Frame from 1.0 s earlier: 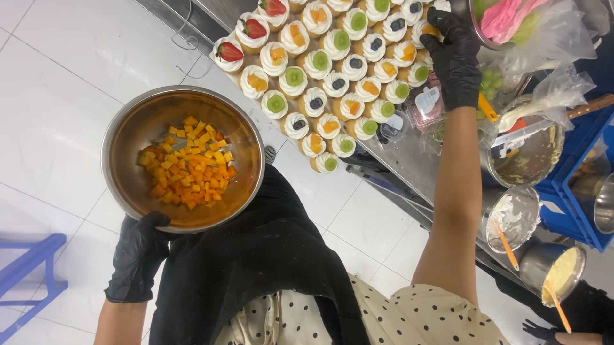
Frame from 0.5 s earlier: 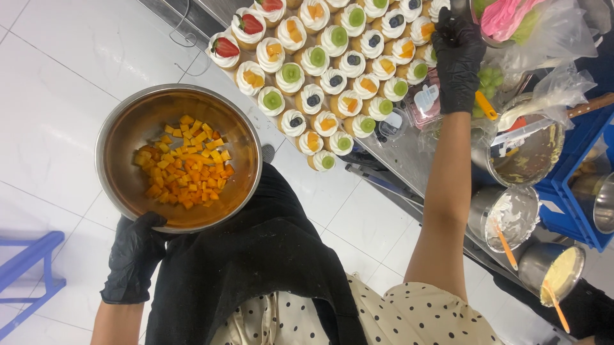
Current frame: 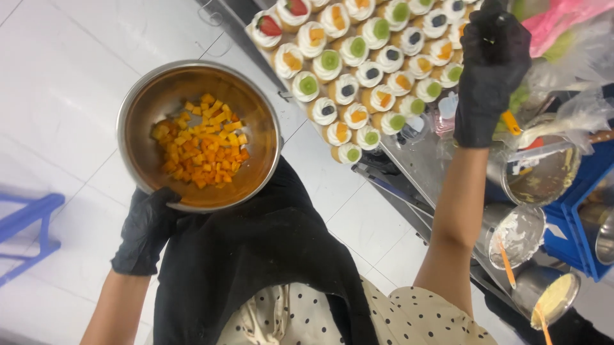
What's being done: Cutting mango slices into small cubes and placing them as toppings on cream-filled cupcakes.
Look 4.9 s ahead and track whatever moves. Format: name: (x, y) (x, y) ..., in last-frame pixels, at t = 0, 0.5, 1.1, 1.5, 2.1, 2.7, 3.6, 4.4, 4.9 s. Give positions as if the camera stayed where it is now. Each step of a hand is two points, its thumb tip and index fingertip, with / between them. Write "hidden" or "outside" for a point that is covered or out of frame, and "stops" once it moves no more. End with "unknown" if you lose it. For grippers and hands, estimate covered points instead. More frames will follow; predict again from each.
steel bowl of mango cubes: (200, 136) (172, 157) (177, 152) (206, 135) (215, 127) (217, 108) (216, 111) (239, 149) (358, 240)
pinch of mango cubes: hidden hidden hidden hidden (395, 81) (495, 9) (481, 6) hidden hidden
left hand: (170, 193)/(168, 173) (183, 195)/(170, 159) (180, 194)/(166, 156) (173, 186)/(171, 168) (169, 183)/(171, 171) (175, 181)/(176, 169) (176, 193)/(174, 178) (176, 172)/(178, 174) (272, 212)/(277, 210)
right hand: (465, 33)/(482, 17) (249, 150)/(230, 133) (233, 162)/(219, 155) (228, 155)/(219, 150) (369, 93)/(375, 71) (478, 22)/(488, 5) (477, 15)/(478, 2) (456, 196)/(445, 182) (412, 262)/(416, 252)

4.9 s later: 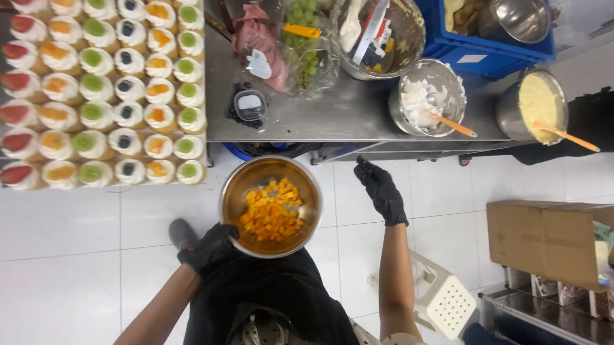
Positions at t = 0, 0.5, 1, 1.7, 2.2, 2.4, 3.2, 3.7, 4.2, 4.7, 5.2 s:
steel bowl of mango cubes: (271, 206) (372, 105) (370, 145) stops
tray of fruit-topped cupcakes: (107, 72) (107, 72) (107, 72) (107, 72) (107, 72) (107, 72) (107, 72) (107, 72) (107, 72) (107, 72) (122, 129)
pink cloth: (259, 46) (259, 46) (259, 46) (259, 46) (268, 56) (270, 58) (290, 86) (307, 87) (300, 101) (263, 97) (263, 97)
clear plastic blueberry box: (249, 105) (249, 105) (249, 105) (252, 103) (232, 98) (232, 98) (232, 98) (232, 98) (232, 98) (232, 98) hidden
left hand: (232, 240)/(236, 234) (347, 125)/(350, 120) (285, 150)/(287, 139) (245, 124)/(249, 117) (247, 128)/(240, 118) (258, 131)/(248, 122) (290, 77)/(293, 67) (313, 103)/(291, 87) (284, 90)/(292, 89) (245, 182)/(244, 165) (170, 232)/(179, 231)
right hand: (362, 172)/(361, 160) (399, 136)/(393, 121) (279, 33)/(279, 19) (249, 130)/(241, 106) (272, 53)/(267, 34) (286, 32)/(279, 22) (298, 84)/(297, 70) (319, 55)/(312, 49) (294, 95)/(297, 94) (278, 67)/(277, 44) (266, 81)/(262, 67)

